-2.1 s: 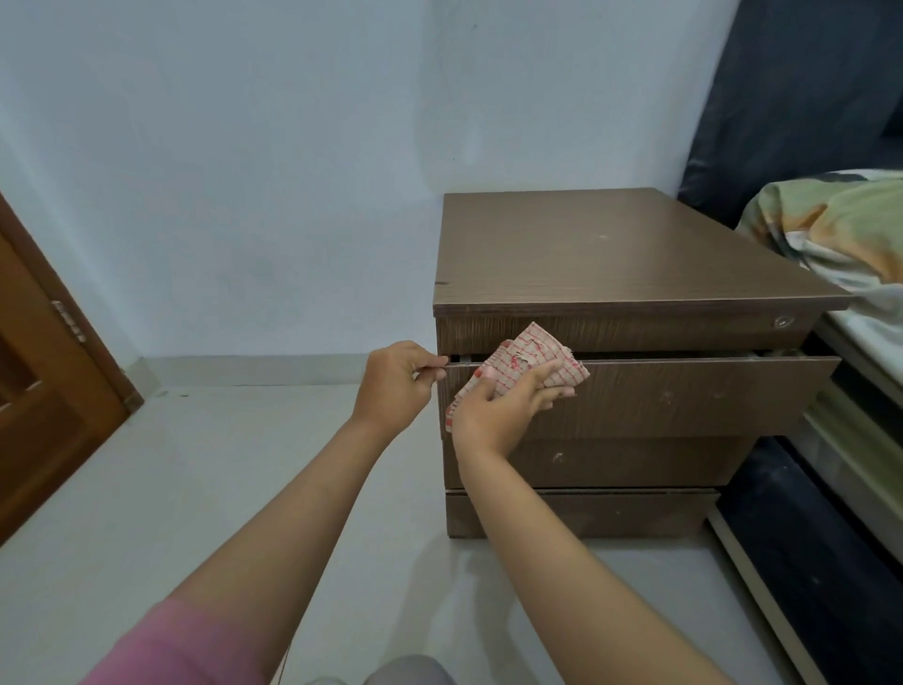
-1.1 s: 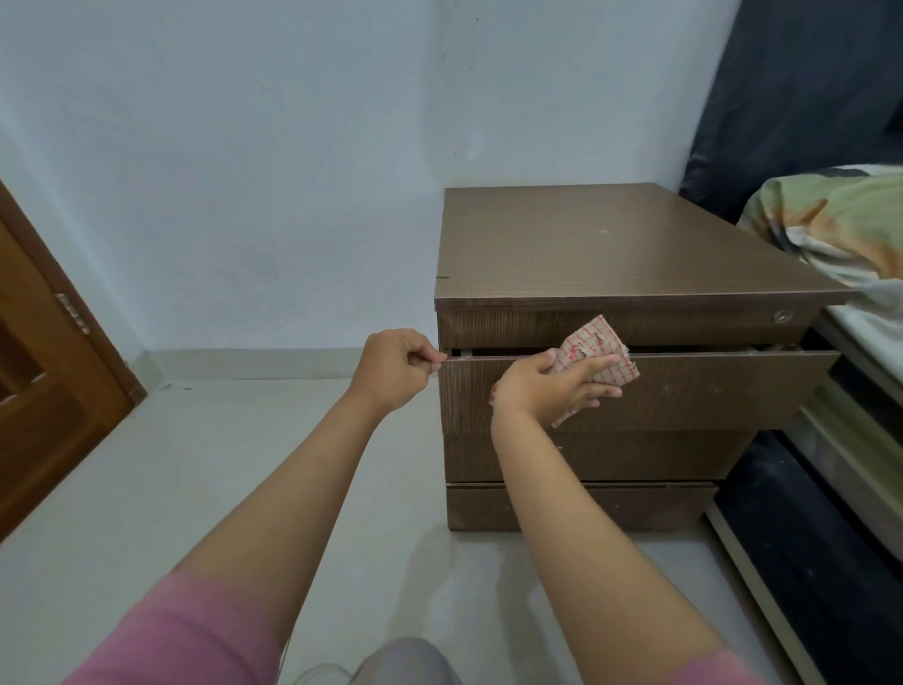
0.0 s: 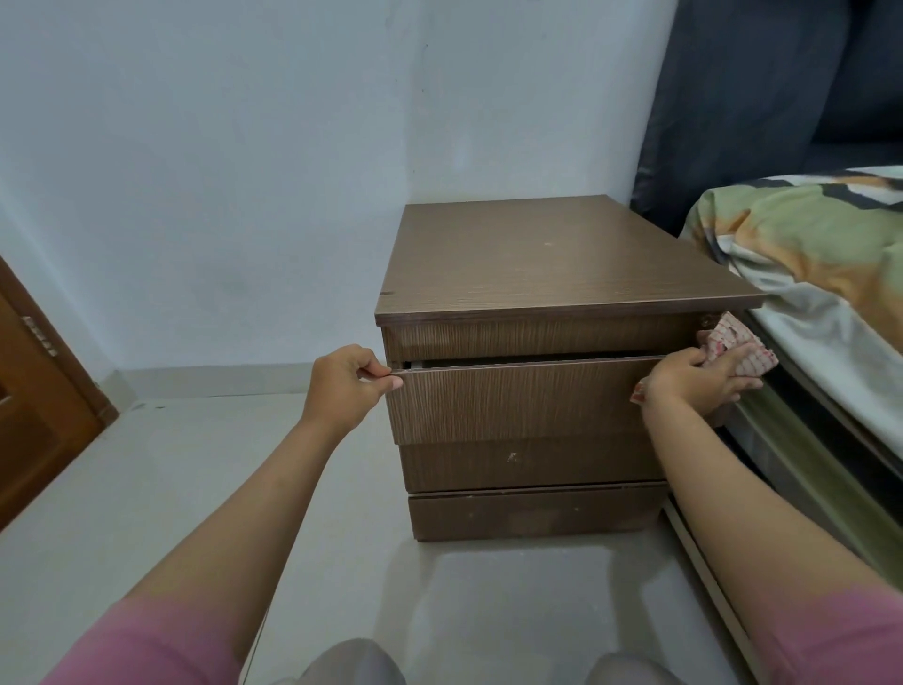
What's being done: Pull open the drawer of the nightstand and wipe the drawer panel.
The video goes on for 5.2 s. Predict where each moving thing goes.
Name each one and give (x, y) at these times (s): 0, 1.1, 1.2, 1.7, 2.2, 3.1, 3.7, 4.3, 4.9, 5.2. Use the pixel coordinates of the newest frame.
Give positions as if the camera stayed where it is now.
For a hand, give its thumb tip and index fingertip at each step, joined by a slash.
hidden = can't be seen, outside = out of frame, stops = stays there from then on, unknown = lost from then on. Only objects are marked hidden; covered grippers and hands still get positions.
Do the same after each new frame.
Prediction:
red and white checked cloth: (731, 350) (720, 387) (694, 417) (733, 350) (707, 362) (661, 386) (629, 426) (580, 416) (537, 418) (504, 397)
right hand: (704, 356)/(752, 346) (691, 385)/(734, 390) (672, 413)/(704, 415) (702, 369)/(740, 339) (680, 377)/(727, 361) (634, 392)/(684, 382) (607, 421)/(652, 420) (550, 420)/(602, 408) (500, 426)/(558, 409) (468, 403)/(520, 381)

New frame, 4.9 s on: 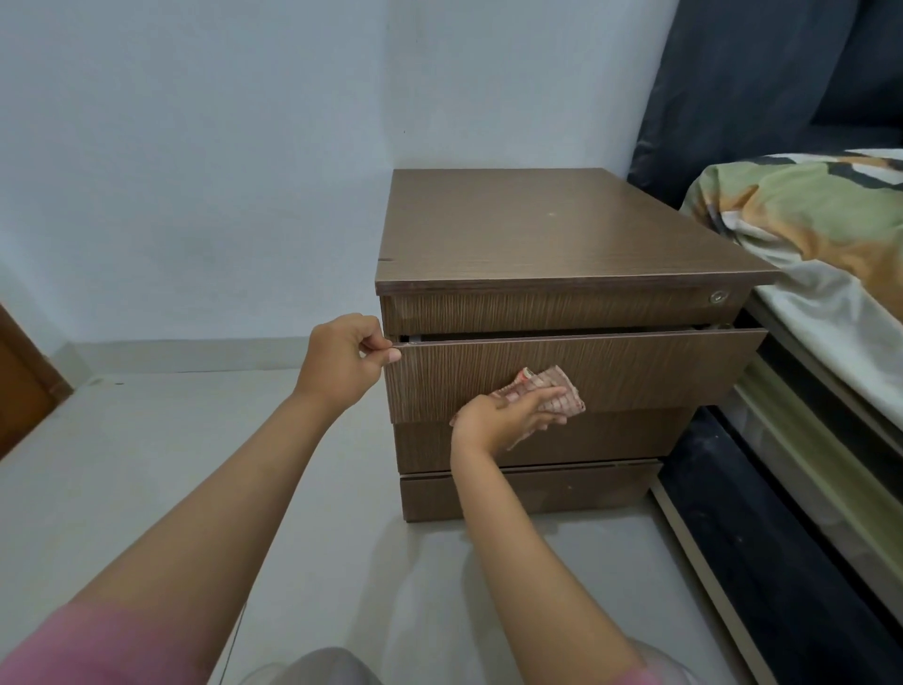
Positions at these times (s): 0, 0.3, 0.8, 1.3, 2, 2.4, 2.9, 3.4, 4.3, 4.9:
red and white checked cloth: (542, 395) (510, 373) (452, 358) (459, 363) (437, 366) (441, 365) (543, 362) (489, 365) (453, 405) (613, 392)
right hand: (502, 403)/(564, 387) (471, 380)/(527, 356) (418, 392)/(444, 331) (422, 400)/(442, 333) (398, 414)/(409, 334) (404, 419)/(409, 332) (491, 397)/(530, 329) (447, 357)/(507, 354) (413, 410)/(468, 402) (570, 410)/(633, 398)

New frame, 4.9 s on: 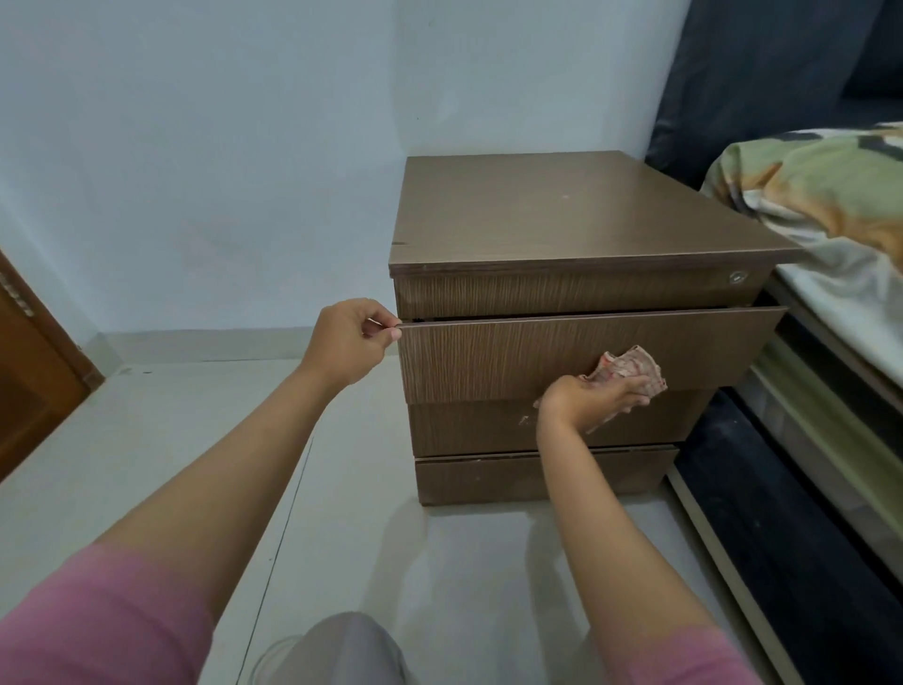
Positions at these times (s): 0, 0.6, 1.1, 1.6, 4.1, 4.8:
red and white checked cloth: (626, 374) (620, 340) (603, 364) (564, 433) (509, 421) (640, 415)
brown wood-grain drawer: (543, 424) (543, 424) (543, 424) (543, 424) (560, 433) (569, 435)
left hand: (398, 330)/(397, 327) (426, 399)/(430, 332) (421, 428)/(426, 369) (408, 444)/(410, 406) (408, 425)/(416, 420) (408, 427)/(415, 423)
right hand: (583, 393)/(647, 380) (580, 352)/(645, 333) (582, 384)/(624, 361) (545, 453)/(578, 437) (476, 415)/(497, 398) (611, 405)/(628, 391)

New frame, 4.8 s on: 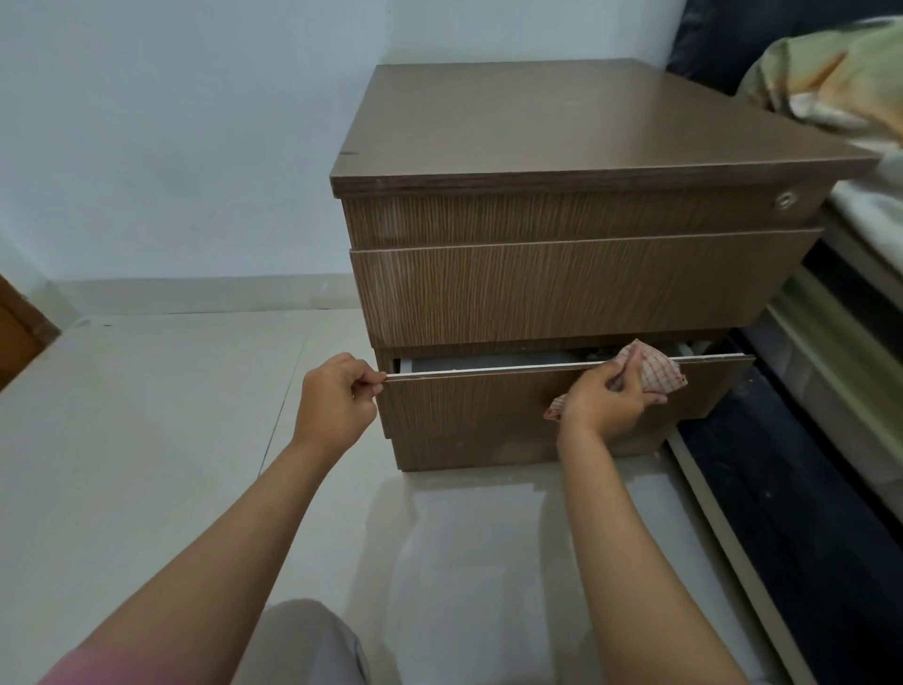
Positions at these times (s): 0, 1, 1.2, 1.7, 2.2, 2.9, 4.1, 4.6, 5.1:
red and white checked cloth: (645, 373) (741, 377) (716, 365) (711, 386) (726, 383) (684, 370) (550, 423) (482, 424) (479, 388)
right hand: (611, 361)/(631, 345) (751, 366)/(757, 360) (698, 370)/(754, 372) (688, 392)/(730, 380) (702, 378)/(744, 372) (657, 373)/(709, 364) (497, 415)/(559, 408) (440, 420)/(494, 410) (443, 413)/(489, 368)

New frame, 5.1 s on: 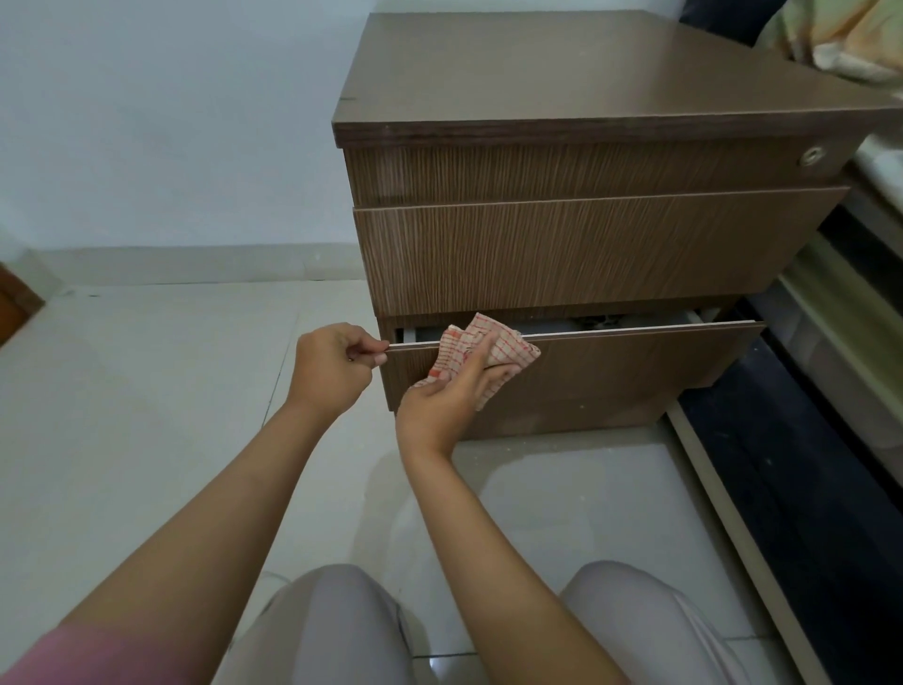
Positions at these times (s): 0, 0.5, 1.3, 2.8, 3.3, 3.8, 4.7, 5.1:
red and white checked cloth: (483, 354) (431, 364) (498, 394) (624, 354) (612, 358) (616, 356) (600, 352) (603, 352)
brown wood-grain drawer: (567, 369) (565, 369) (561, 372) (552, 355) (556, 356) (543, 352) stops
left hand: (377, 356)/(383, 346) (374, 357)/(382, 347) (379, 352)/(384, 346) (378, 335)/(385, 327) (405, 377)/(383, 327) (404, 394)/(383, 333) (401, 383)/(382, 333) (402, 383)/(381, 333)
right hand: (446, 380)/(494, 334) (395, 401)/(436, 337) (464, 391)/(517, 379) (574, 356)/(641, 335) (581, 357)/(627, 330) (583, 351)/(627, 332) (595, 362)/(623, 349) (604, 347)/(626, 345)

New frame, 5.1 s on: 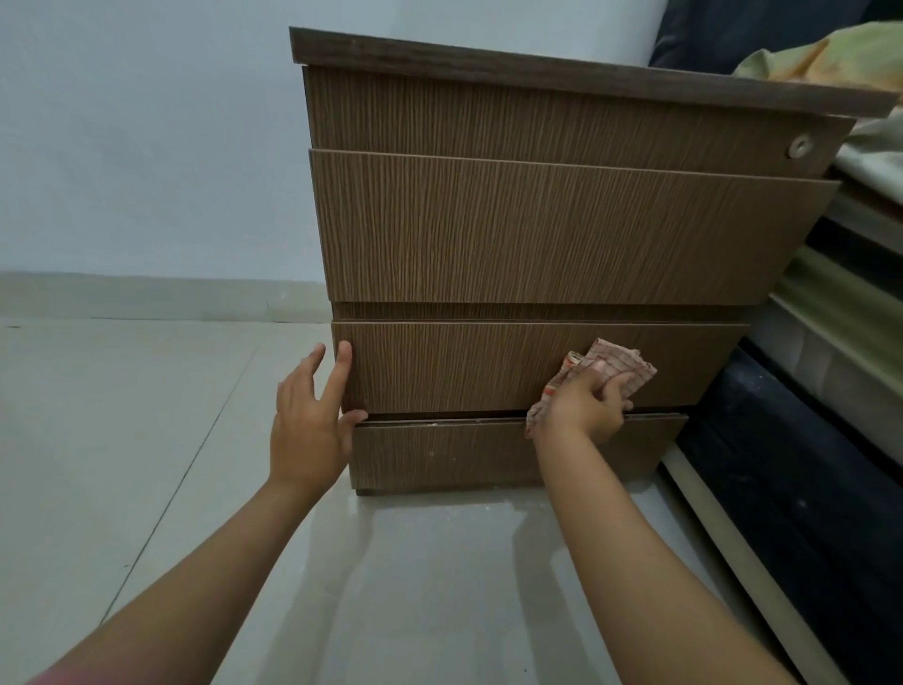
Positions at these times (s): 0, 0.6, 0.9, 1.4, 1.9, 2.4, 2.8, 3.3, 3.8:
red and white checked cloth: (598, 376) (577, 411) (538, 439) (499, 449) (483, 468) (436, 456) (429, 455) (447, 458) (536, 453)
brown wood-grain drawer: (514, 453) (514, 453) (514, 453) (513, 455) (519, 480) stops
left hand: (364, 409)/(342, 339) (366, 428)/(343, 358) (357, 456)/(347, 392) (352, 457)/(350, 399) (343, 457)/(347, 408) (342, 449)/(341, 438) stops
right hand: (600, 367)/(623, 369) (583, 412)/(606, 400) (543, 442)/(565, 432) (497, 455)/(521, 441) (476, 478)/(513, 463) (401, 457)/(469, 454) (407, 452)/(453, 431) (416, 447)/(459, 427) (515, 444)/(550, 427)

